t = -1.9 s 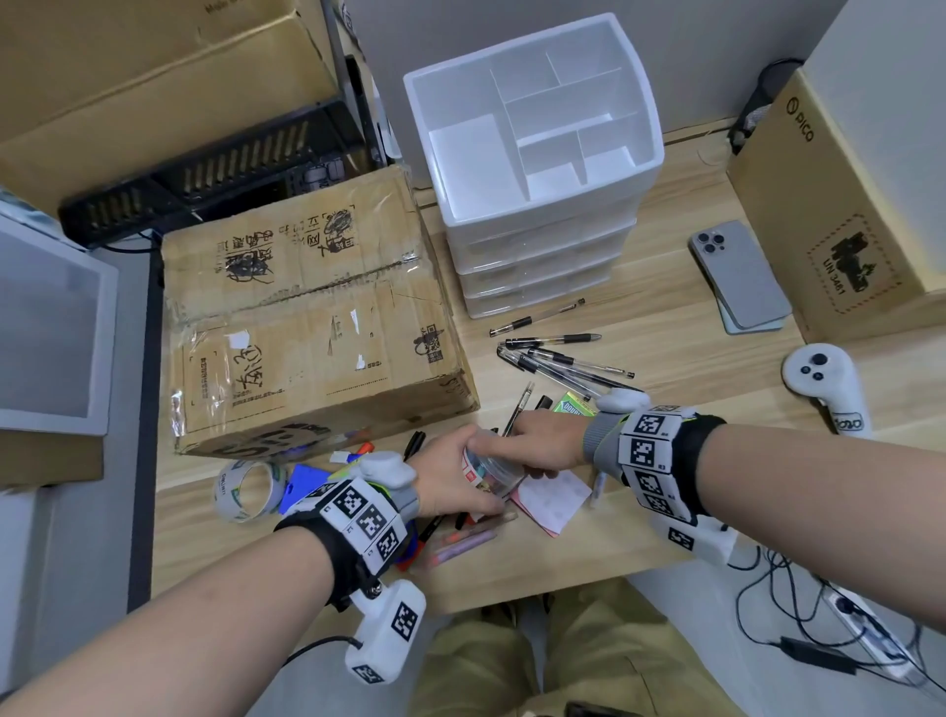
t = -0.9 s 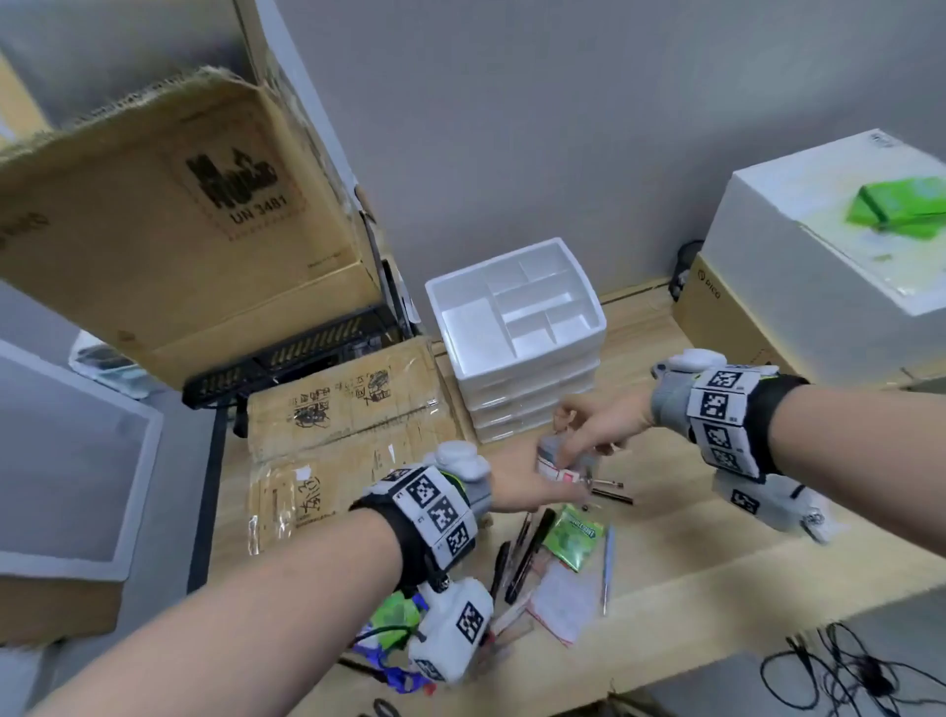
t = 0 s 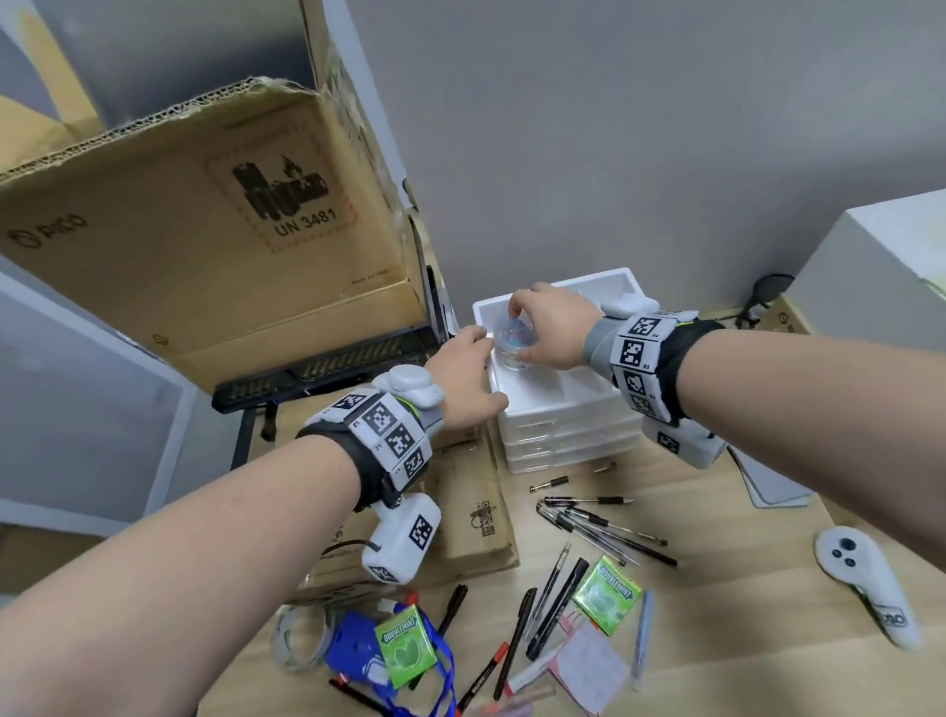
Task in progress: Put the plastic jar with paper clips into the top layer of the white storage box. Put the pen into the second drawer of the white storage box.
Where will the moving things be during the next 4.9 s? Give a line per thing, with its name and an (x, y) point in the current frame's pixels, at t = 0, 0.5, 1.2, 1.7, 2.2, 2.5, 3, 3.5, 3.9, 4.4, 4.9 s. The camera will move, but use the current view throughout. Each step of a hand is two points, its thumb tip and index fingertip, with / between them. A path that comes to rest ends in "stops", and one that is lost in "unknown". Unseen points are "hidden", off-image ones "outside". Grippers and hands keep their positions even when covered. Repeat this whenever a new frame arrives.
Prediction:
black markers: (551, 608) (551, 608) (551, 608) (551, 608) (551, 608) (561, 598) (559, 598) (569, 573) (569, 574) (568, 577) (561, 590)
left hand: (504, 398)/(493, 366) (503, 400)/(489, 378) (614, 514)/(622, 502) (540, 595)/(535, 578) (532, 600)/(540, 574) (543, 589)/(548, 572) (538, 576)/(538, 566) (563, 569)/(551, 571) (556, 574)/(549, 572) (565, 587)/(548, 589) (555, 604)/(550, 582)
right hand: (515, 350)/(517, 316) (522, 354)/(519, 313) (621, 477)/(632, 477) (636, 616)/(667, 625) (648, 557)/(658, 565) (634, 538)/(637, 530) (642, 537)/(636, 526) (641, 532)/(656, 546) (632, 549)/(641, 548) (626, 535)/(636, 525) (596, 539)/(604, 531)

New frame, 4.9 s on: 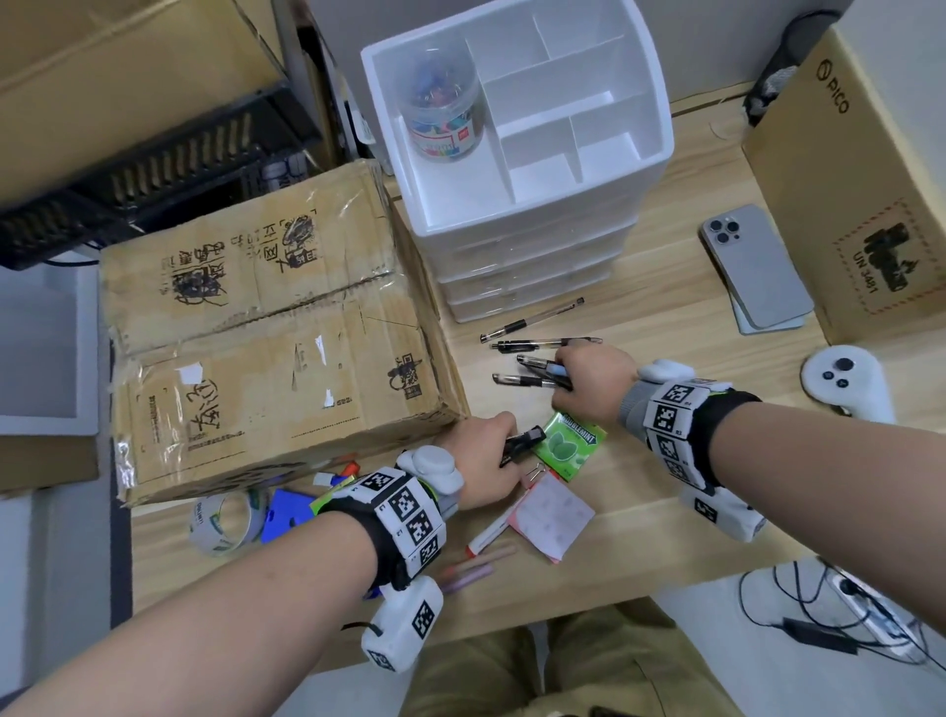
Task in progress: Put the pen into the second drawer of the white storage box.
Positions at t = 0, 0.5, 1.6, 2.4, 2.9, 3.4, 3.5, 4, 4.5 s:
bunch of black pens: (538, 370) (511, 340) (635, 414) (821, 440) (785, 417) (776, 410) (773, 384) (697, 275) (795, 377)
black markers: (519, 445) (506, 446) (566, 416) (545, 355) (547, 320) hidden hidden hidden hidden
translucent plastic drawer: (532, 247) (532, 247) (532, 247) (532, 247) (532, 247) (532, 247) (532, 247) (543, 235) (559, 267)
left hand: (512, 460)/(506, 438) (495, 458)/(492, 447) (562, 434)/(557, 430) (567, 283)/(565, 308) (576, 268)/(588, 303) (587, 257)/(558, 312) (572, 260)/(549, 299) (419, 201)/(405, 161) (481, 243)/(417, 167)
right hand: (559, 388)/(569, 377) (549, 360)/(536, 329) (568, 399)/(589, 397) (540, 356)/(529, 340) (528, 366)/(520, 349) (552, 353)/(542, 346) (559, 341)/(562, 332) (553, 261)/(565, 262) (586, 309)/(593, 294)

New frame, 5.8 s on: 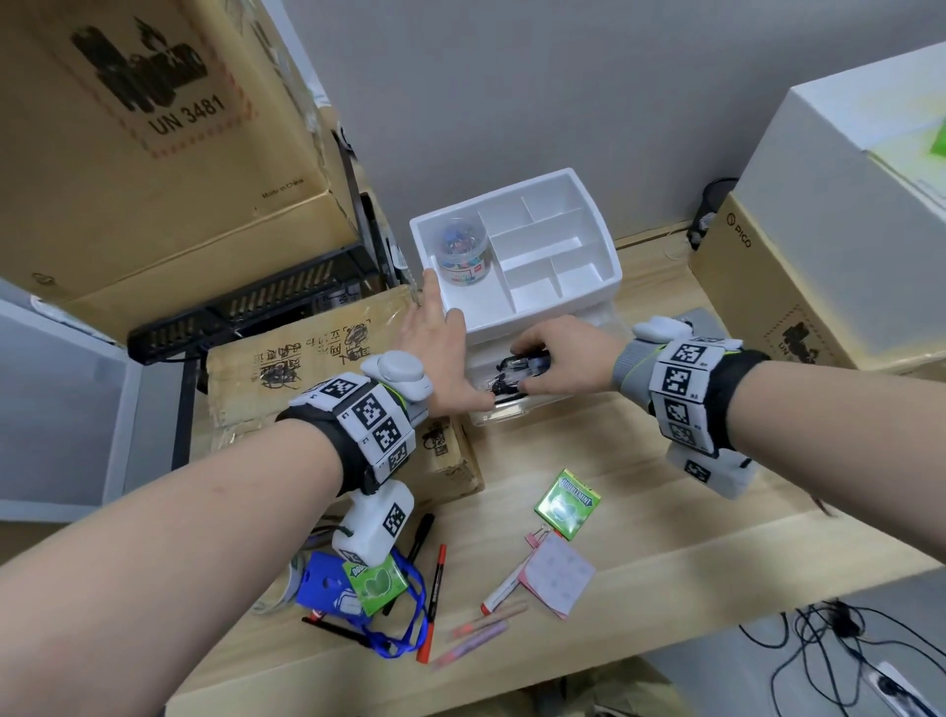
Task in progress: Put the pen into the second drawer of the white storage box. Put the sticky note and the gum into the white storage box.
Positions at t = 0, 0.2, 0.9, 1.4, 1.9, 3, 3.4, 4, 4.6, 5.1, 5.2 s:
translucent plastic drawer: (544, 370) (544, 370) (534, 343) (533, 336) stops
white marker with red cap: (504, 588) (504, 588) (504, 588) (504, 588) (504, 588) (528, 546) (515, 563) (502, 561) (513, 595) (512, 589) (510, 598)
pair of pink and purple pens: (476, 634) (476, 634) (476, 634) (476, 634) (476, 634) (476, 634) (476, 634) (476, 634) (496, 623) (498, 608) hidden
pink sticky note pad: (557, 574) (557, 574) (557, 574) (557, 574) (557, 574) (623, 526) (570, 549) (572, 547) (600, 524) (615, 524) (615, 523)
small pink binder clip: hidden hidden hidden hidden hidden (533, 531) (526, 520) (516, 504) stops
left hand: (495, 398)/(450, 342) (503, 400)/(451, 345) (489, 407)/(451, 348) (493, 402)/(454, 354) (517, 462)/(530, 426) (498, 561)/(495, 537) (473, 566)/(480, 556) (466, 593)/(476, 566) (499, 639)/(488, 586) (502, 597)/(491, 576) (498, 594)/(492, 579)
right hand: (525, 380)/(522, 362) (531, 371)/(524, 364) (516, 397)/(512, 367) (542, 416)/(524, 386) (557, 553)/(543, 516) (566, 504)/(584, 505) (527, 534)/(527, 519) (542, 522)/(542, 518) (555, 505)/(549, 472) (567, 518)/(564, 479) (568, 517)/(564, 478)

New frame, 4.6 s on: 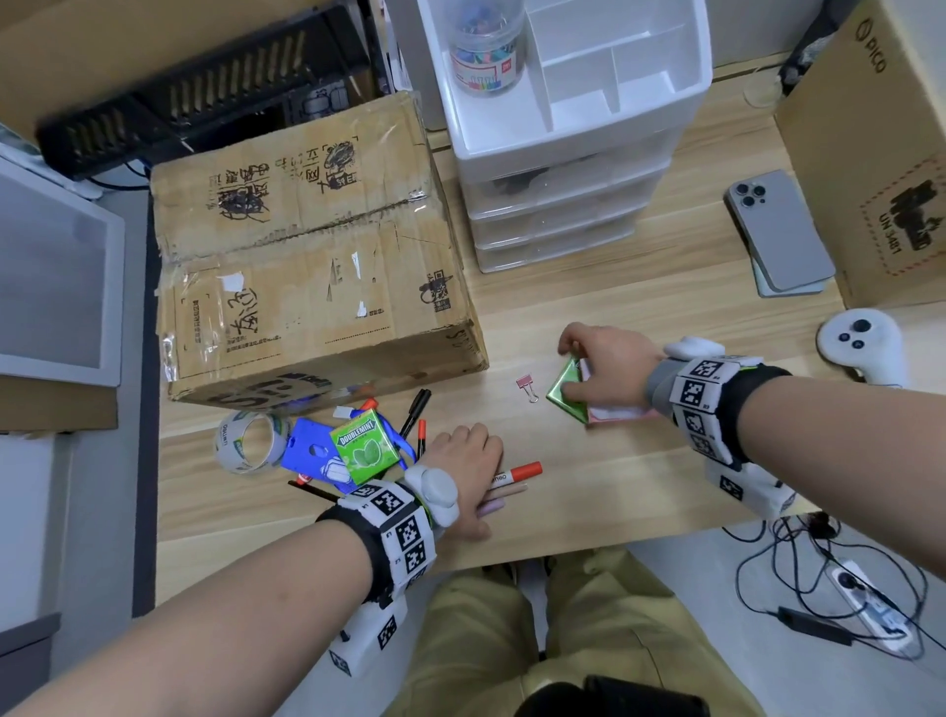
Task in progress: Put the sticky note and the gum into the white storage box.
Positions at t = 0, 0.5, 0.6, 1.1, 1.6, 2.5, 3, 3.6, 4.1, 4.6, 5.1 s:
translucent plastic drawer: (569, 177) (569, 177) (569, 177) (569, 177) (569, 177) (558, 181) (569, 200) (667, 191) (593, 189) (571, 156) (560, 143)
white marker with red cap: (511, 476) (511, 471) (507, 479) (505, 482) (539, 416) (582, 298) (557, 166) (654, 173) (587, 191) hidden hidden
pink sticky note pad: (616, 412) (634, 413) (634, 413) (635, 411) (624, 356) (628, 191) (641, 199) (669, 272) (639, 240) (604, 213) (552, 413)
green gum pack: (569, 390) (578, 392) (578, 393) (578, 393) (590, 389) stops
left hand: (492, 516)/(485, 466) (499, 478)/(488, 457) (495, 475)/(489, 459) (491, 464)/(488, 456) (533, 428)/(523, 414) (577, 314)/(552, 330) (576, 186)/(547, 210) (624, 190)/(628, 161) (514, 139)/(526, 124) (501, 171)/(509, 158) (474, 189)/(480, 151)
right hand: (568, 389)/(564, 355) (580, 404)/(580, 364) (581, 403)/(581, 363) (579, 402)/(578, 361) (587, 315)/(591, 324) (591, 184)/(585, 192) (598, 195)/(599, 197) (609, 246)/(628, 248) (589, 214)/(576, 214) (556, 193)/(553, 202) (517, 388)/(538, 383)

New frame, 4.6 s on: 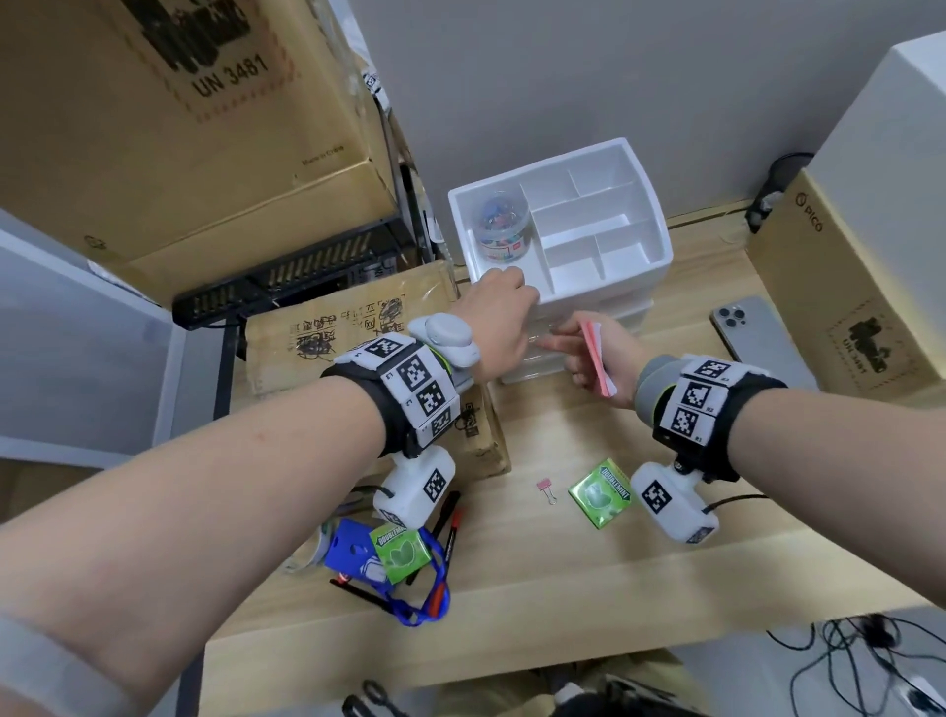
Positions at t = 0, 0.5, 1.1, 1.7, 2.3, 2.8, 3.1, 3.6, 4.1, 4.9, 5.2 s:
clear plastic jar of clips: (501, 225) (501, 225) (501, 225) (508, 218) (508, 220) (517, 244) (518, 253) (522, 243) (516, 236) (511, 233) (497, 220)
pink sticky note pad: (599, 358) (571, 518) (615, 439) (577, 284) (565, 273) (597, 280) (590, 238) (573, 247) (603, 261) (585, 270) (554, 252)
small pink binder clip: (545, 489) hidden hidden (563, 208) (559, 207) (555, 207) (558, 171) hidden hidden hidden hidden
left hand: (517, 326)/(522, 312) (496, 343)/(499, 313) (490, 254)/(481, 226) (522, 233)/(479, 196) (538, 267)/(492, 178) (534, 281)/(502, 202) (538, 285)/(498, 202) (550, 272)/(511, 200) (542, 271)/(495, 193) (540, 269)/(493, 188) (502, 258)/(471, 173)
right hand: (561, 334)/(559, 342) (537, 492)/(556, 487) (570, 379)/(580, 392) (535, 220)/(544, 219) (495, 237)/(540, 229) (508, 246)/(545, 241) (519, 128)/(531, 183) (485, 135)/(498, 175) (510, 213)/(538, 185) (500, 224)/(543, 218) (496, 216)/(523, 193)

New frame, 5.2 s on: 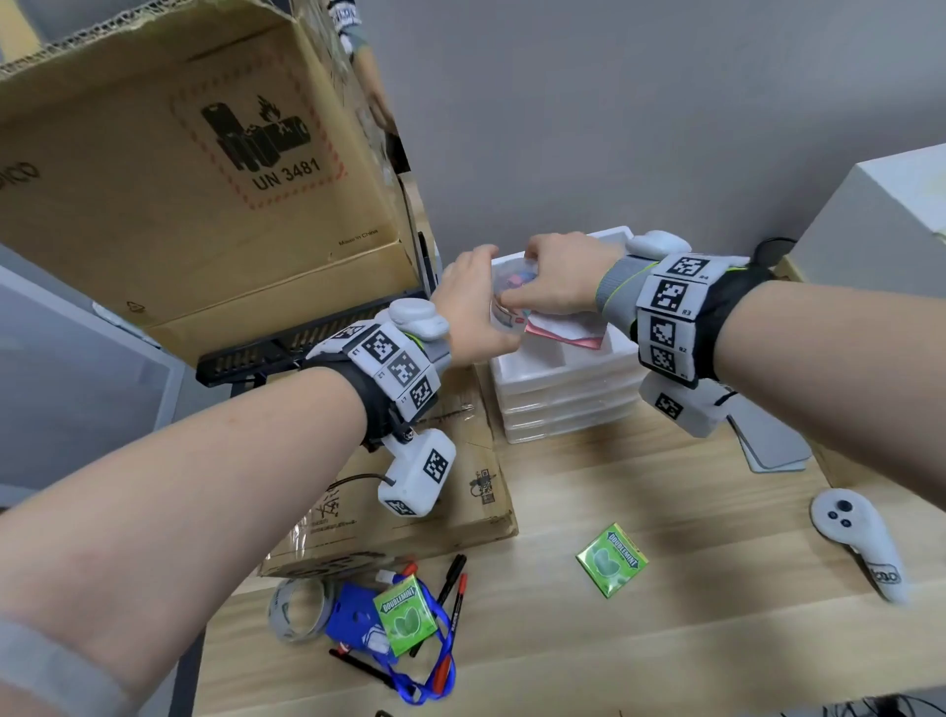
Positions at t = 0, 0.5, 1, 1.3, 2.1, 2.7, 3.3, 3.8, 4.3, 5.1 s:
clear plastic jar of clips: (511, 296) (499, 314) hidden hidden (510, 310) stops
pink sticky note pad: (566, 328) (539, 339) (492, 362) (383, 371) (258, 686) (336, 699) (334, 698) (342, 693) (356, 695) (569, 598)
green gum pack: (405, 615) (405, 615) (405, 615) (405, 615) (405, 615) (458, 592) (472, 572) stops
blue badge holder with lanyard: (356, 616) (356, 616) (356, 616) (356, 616) (356, 616) (388, 619) (388, 629) (392, 626) (397, 628) (383, 670)
small white paper slip: hidden hidden hidden hidden hidden (406, 612) (416, 619) (424, 625) (444, 599) (597, 576)
left hand: (519, 333)/(490, 255) (511, 335)/(499, 279) (473, 312)/(460, 244) (348, 365)/(356, 310) (272, 615)/(255, 645) (360, 627)/(359, 586) (367, 634)/(360, 601) (375, 628)/(367, 599) (396, 628)/(381, 599) (582, 553)/(574, 546)
right hand: (514, 295)/(537, 274) (497, 278)/(534, 289) (454, 248)/(495, 286) (364, 256)/(382, 308) (317, 655)/(325, 649) (463, 630)/(460, 598) (419, 618)/(403, 599) (438, 630)/(437, 597) (465, 614)/(480, 607) (608, 546)/(605, 551)

